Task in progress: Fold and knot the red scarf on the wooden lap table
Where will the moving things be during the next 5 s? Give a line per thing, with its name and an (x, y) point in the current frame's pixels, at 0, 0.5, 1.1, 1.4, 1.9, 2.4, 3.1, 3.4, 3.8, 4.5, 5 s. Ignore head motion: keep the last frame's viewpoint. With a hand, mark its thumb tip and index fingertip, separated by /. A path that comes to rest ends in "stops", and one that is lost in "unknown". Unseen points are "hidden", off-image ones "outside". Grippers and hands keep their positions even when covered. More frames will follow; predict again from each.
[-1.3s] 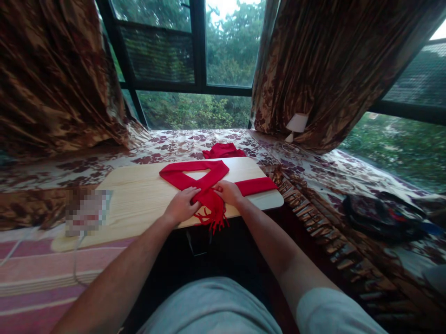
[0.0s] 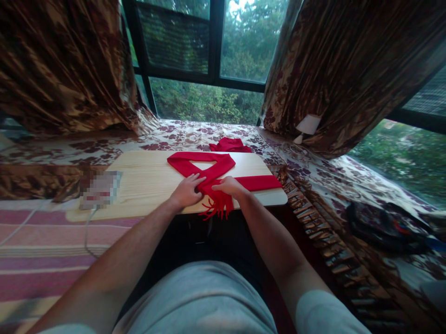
left hand: (202, 192)/(205, 177) (205, 187)/(204, 175) (195, 184)/(202, 174) (194, 188)/(202, 178) (187, 189)/(196, 178) (197, 191)/(200, 181) (194, 185)/(200, 181) (194, 187)/(199, 181) stops
right hand: (212, 189)/(217, 190) (206, 179)/(208, 176) (199, 197)/(200, 193) (202, 203)/(214, 210) (230, 183)/(230, 184) (232, 183)/(233, 182) (233, 183)/(233, 182) (233, 183)/(234, 182) (235, 183)/(234, 182) (250, 180)/(247, 179) (266, 190)/(262, 191)

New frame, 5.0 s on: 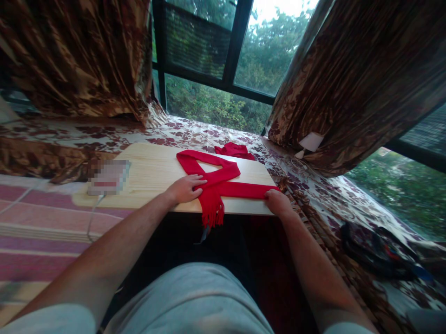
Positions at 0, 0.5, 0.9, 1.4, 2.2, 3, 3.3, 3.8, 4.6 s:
red fringed scarf: (212, 180) (212, 180) (212, 180) (216, 181) (194, 167) (218, 177) (210, 182) (207, 179) (208, 175)
left hand: (201, 190)/(206, 181) (201, 190)/(206, 181) (201, 190)/(206, 181) (202, 190)/(208, 181) (204, 189)/(209, 183) (206, 190)/(213, 184) (203, 192)/(205, 191) (206, 191)/(209, 183) (205, 190)/(203, 178)
right hand: (269, 199)/(265, 200) (267, 193)/(266, 195) (270, 189)/(267, 182) (248, 165)/(244, 158) (197, 161)/(193, 156) (232, 166)/(227, 163) (188, 159)/(186, 159) (190, 162)/(185, 157) (220, 171)/(217, 172)

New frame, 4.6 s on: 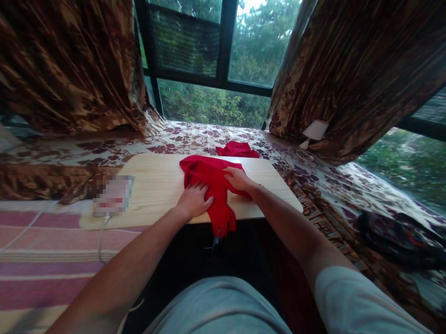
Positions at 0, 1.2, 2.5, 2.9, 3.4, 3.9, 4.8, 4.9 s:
red fringed scarf: (215, 180) (213, 190) (206, 189) (203, 190) (203, 186) (204, 188) (209, 183) (208, 183)
left hand: (213, 196)/(210, 184) (193, 163)/(194, 164) (183, 148)/(188, 146) (183, 170)/(187, 168) (160, 146)/(168, 143) (166, 162)/(159, 162) (200, 186)/(199, 182) (200, 184)/(197, 184)
right hand: (226, 175)/(223, 176) (217, 125)/(219, 122) (191, 167)/(191, 167) (193, 173)/(192, 170) (192, 176)/(190, 169) (190, 176)/(191, 164) (205, 173)/(206, 173) (205, 174)/(205, 173)

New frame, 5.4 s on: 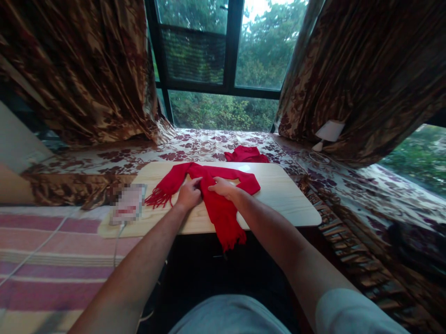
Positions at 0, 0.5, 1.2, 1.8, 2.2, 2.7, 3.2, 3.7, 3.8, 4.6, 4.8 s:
red fringed scarf: (211, 193) (214, 195) (226, 194) (224, 192) stops
left hand: (197, 191)/(203, 178) (200, 189)/(205, 187) (220, 202)/(223, 189) (203, 188)/(197, 181) (201, 197)/(196, 189) (201, 197)/(197, 189) (201, 197)/(198, 190) (202, 197)/(197, 190) (201, 197)/(198, 189) (201, 197)/(199, 190) (201, 197)/(198, 186)
right hand: (209, 189)/(209, 184) (208, 191)/(209, 184) (239, 190)/(244, 181) (264, 183)/(267, 181) (268, 189)/(271, 189) stops

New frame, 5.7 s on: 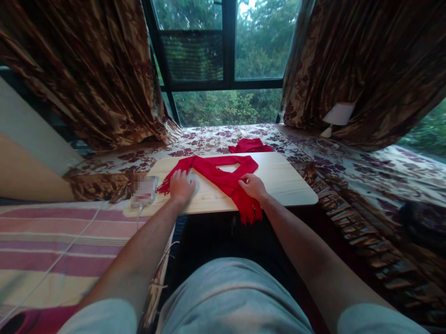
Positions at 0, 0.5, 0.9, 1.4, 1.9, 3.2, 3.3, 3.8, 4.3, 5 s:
red fringed scarf: (223, 179) (223, 179) (225, 180) (228, 179) (225, 175) (232, 181) stops
left hand: (191, 179)/(186, 172) (186, 180)/(185, 179) (198, 179)/(199, 180) (220, 191)/(221, 189) (220, 192)/(219, 181) (226, 197)/(224, 184) stops
right hand: (240, 181)/(241, 181) (241, 181)/(241, 181) (241, 180)/(241, 182) (237, 172)/(238, 181) (228, 168)/(226, 164) (240, 181)/(241, 184) (240, 181)/(240, 183) (242, 181)/(241, 173) (242, 181)/(242, 183) (243, 181)/(242, 184)

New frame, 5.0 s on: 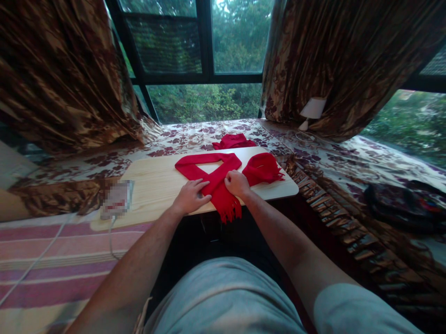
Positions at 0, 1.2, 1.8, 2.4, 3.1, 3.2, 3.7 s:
right hand: (227, 178)/(227, 180) (259, 174)/(256, 173) (259, 162)/(259, 158) (203, 165)/(199, 161) (213, 176)/(209, 165) (213, 175)/(208, 166) (214, 181)/(210, 167)

